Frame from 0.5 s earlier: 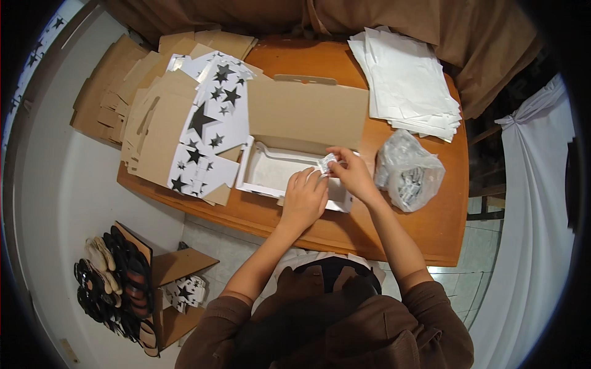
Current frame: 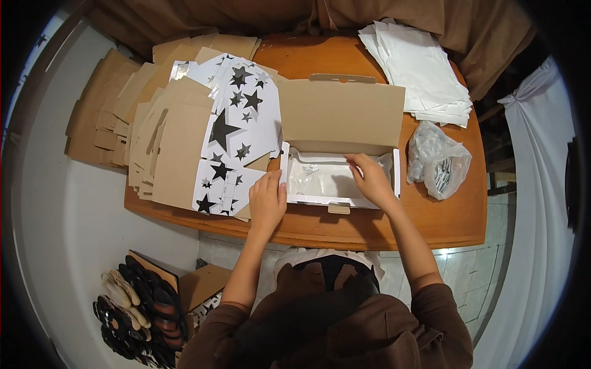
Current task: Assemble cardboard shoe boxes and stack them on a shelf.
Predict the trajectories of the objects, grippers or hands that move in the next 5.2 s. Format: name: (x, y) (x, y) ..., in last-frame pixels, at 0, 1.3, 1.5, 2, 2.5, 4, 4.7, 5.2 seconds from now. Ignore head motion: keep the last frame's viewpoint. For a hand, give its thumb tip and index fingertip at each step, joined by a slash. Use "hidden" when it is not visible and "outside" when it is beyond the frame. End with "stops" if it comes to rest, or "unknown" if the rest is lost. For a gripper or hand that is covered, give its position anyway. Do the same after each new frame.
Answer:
star-patterned cardboard shoe box: (341, 152) (342, 150) (341, 153) (344, 156) (342, 177) (340, 170) stops
left hand: (282, 185)/(280, 175) (288, 190)/(273, 175) (293, 159)/(282, 133) (326, 102)/(332, 75) (304, 174)/(323, 157) (308, 201)/(311, 191) (310, 199)/(312, 194) (325, 210)/(325, 204)
right hand: (352, 167)/(347, 158) (304, 155)/(291, 150) (348, 114)/(336, 92) (373, 97)/(367, 86) (370, 187)/(372, 169) (361, 207)/(365, 203) (360, 207)/(363, 203) (344, 216)/(345, 209)

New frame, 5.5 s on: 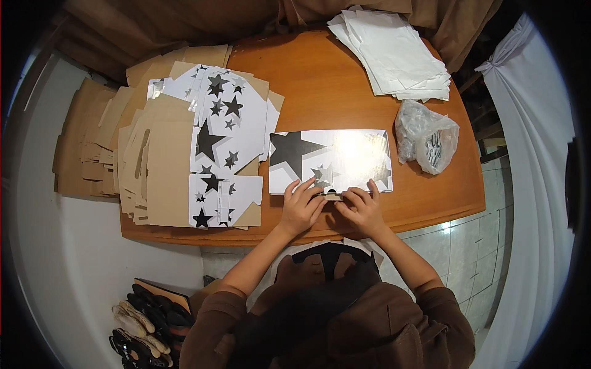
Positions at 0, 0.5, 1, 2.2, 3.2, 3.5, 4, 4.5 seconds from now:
star-patterned cardboard shoe box: (331, 162) (331, 163) (331, 163) (336, 152) (339, 149) (349, 147) (358, 145) (272, 205)
left hand: (324, 201)/(322, 199) (323, 201)/(322, 198) (320, 201)/(324, 197) (330, 179)/(333, 166) (312, 212)/(302, 174) (321, 196)/(304, 152) (336, 197)/(353, 173) (300, 249)/(286, 252)
right hand: (342, 210)/(340, 203) (343, 207)/(339, 200) (343, 203)/(340, 197) (368, 142)/(375, 131) (363, 188)/(373, 164) (381, 171)/(388, 140) (380, 184)/(373, 162) (334, 209)/(314, 226)

